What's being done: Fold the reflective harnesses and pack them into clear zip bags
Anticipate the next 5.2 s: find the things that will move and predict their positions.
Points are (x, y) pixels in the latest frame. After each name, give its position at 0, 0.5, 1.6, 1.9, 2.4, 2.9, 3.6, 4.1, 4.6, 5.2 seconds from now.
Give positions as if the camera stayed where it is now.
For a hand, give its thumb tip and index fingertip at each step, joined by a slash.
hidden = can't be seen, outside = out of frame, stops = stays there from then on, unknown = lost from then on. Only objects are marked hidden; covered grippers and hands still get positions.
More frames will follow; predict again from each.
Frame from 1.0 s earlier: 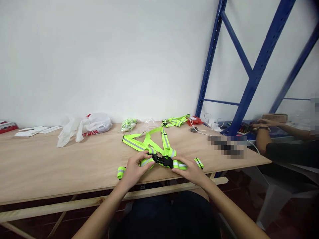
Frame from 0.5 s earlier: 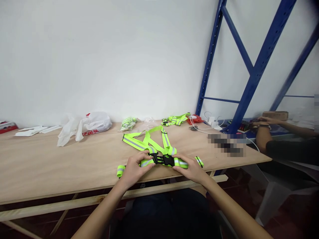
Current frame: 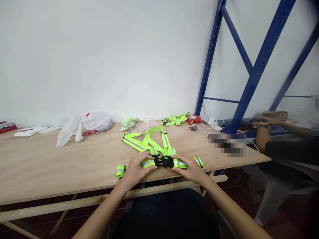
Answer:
left hand: (156, 166)/(154, 160) (156, 166)/(154, 160) (129, 177)/(133, 164) (125, 175)/(128, 167) (123, 159)/(122, 155) (120, 170)/(122, 165) (127, 171)/(129, 164) (159, 191)/(161, 162) (164, 187)/(171, 165) (169, 180)/(174, 164)
right hand: (173, 167)/(171, 158) (171, 167)/(168, 158) (190, 165)/(185, 152) (197, 165)/(191, 156) (204, 149)/(198, 143) (198, 161)/(193, 157) (193, 168)/(189, 162) (173, 174)/(171, 154) (177, 162)/(175, 147) (170, 168)/(166, 154)

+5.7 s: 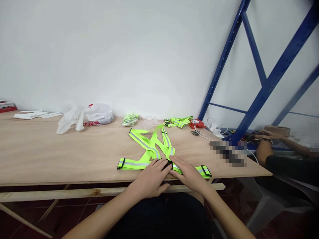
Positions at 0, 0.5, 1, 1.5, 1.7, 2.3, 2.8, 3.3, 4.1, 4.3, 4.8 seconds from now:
left hand: (169, 185)/(175, 166) (170, 188)/(173, 166) (169, 189)/(173, 168) (169, 190)/(174, 170) (169, 190)/(174, 171) (171, 192)/(178, 172) (174, 190)/(178, 165) (138, 133)/(139, 129) (139, 136)/(140, 135) (139, 135)/(140, 131) (137, 133)/(138, 132)
right hand: (170, 171)/(166, 158) (165, 156)/(164, 149) (162, 134)/(161, 135) (168, 137)/(166, 135) (166, 136)/(165, 133) (160, 134)/(159, 131) (162, 137)/(161, 129) (182, 165)/(181, 154) (206, 172)/(192, 160) (199, 171)/(191, 155) (202, 175)/(197, 160)

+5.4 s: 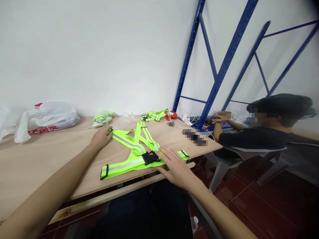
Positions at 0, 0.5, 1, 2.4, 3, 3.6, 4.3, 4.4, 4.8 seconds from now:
neon yellow reflective harness: (141, 149) (141, 147) (144, 147) (144, 147) (152, 145) (150, 146) (149, 146) (148, 146) (146, 144)
left hand: (112, 131)/(112, 127) (119, 108)/(122, 104) (135, 114)/(138, 113) (112, 175)/(113, 163) (154, 136)/(152, 130) (168, 154)/(167, 153) (165, 173)/(163, 165) stops
right hand: (159, 167)/(154, 153) (147, 181)/(140, 164) (148, 180)/(140, 163) (150, 175)/(144, 159) (150, 175)/(145, 161) (180, 154)/(176, 148) (184, 154)/(182, 149) (184, 150)/(182, 145) (159, 142)/(157, 133)

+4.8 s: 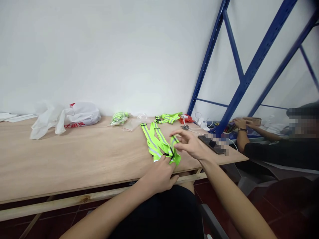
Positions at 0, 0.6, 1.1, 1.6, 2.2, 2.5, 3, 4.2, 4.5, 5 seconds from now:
neon yellow reflective harness: (159, 146) (157, 145) (157, 146) (154, 148) stops
left hand: (178, 177)/(175, 169) (166, 169)/(165, 175) (156, 165)/(163, 162) (149, 169)/(150, 167) (148, 165)/(149, 161) (142, 167)/(154, 163) (144, 167)/(156, 162) (142, 167)/(155, 162) (140, 166)/(152, 164) (147, 170)/(147, 169)
right hand: (173, 145)/(171, 136) (150, 154)/(147, 156) (162, 154)/(156, 152) (160, 173)/(152, 162) (156, 166)/(154, 163) (155, 167)/(153, 160) (153, 166)/(153, 159) (155, 167)/(153, 161) (155, 166)/(152, 161) (158, 165)/(152, 160)

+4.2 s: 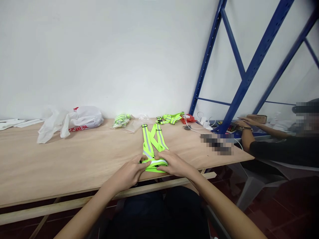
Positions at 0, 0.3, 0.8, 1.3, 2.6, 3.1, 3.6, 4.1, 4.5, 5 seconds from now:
left hand: (145, 168)/(157, 163) (143, 168)/(155, 165) (150, 171)/(149, 170) (150, 164)/(156, 163) (157, 173)/(158, 167) (154, 177)/(157, 170) (154, 175)/(158, 170) (156, 172)/(156, 169) (155, 153)/(155, 154) (154, 149)/(152, 151)
right hand: (158, 168)/(156, 162) (157, 167)/(154, 162) (161, 166)/(154, 161) (165, 166)/(158, 161) (162, 179)/(158, 162) (163, 177)/(158, 167) (164, 177)/(158, 166) (164, 173)/(158, 164) (162, 153)/(160, 150) (160, 149)/(160, 151)

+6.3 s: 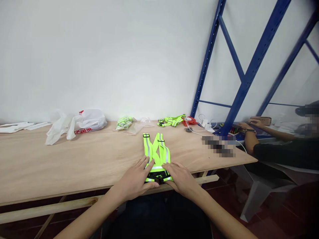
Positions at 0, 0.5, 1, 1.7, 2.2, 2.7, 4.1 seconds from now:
neon yellow reflective harness: (157, 160) (157, 160) (159, 156) (157, 152) (158, 153) stops
left hand: (157, 184)/(155, 161) (155, 182)/(156, 164) (154, 168)/(156, 167) (153, 150)/(153, 151) (156, 161)/(153, 162) (157, 167)/(160, 156) (157, 167)/(161, 161)
right hand: (165, 178)/(159, 167) (161, 179)/(160, 169) (161, 174)/(162, 168) (161, 151)/(164, 152) (160, 166)/(161, 155) (163, 166)/(160, 152) (162, 158)/(164, 144)

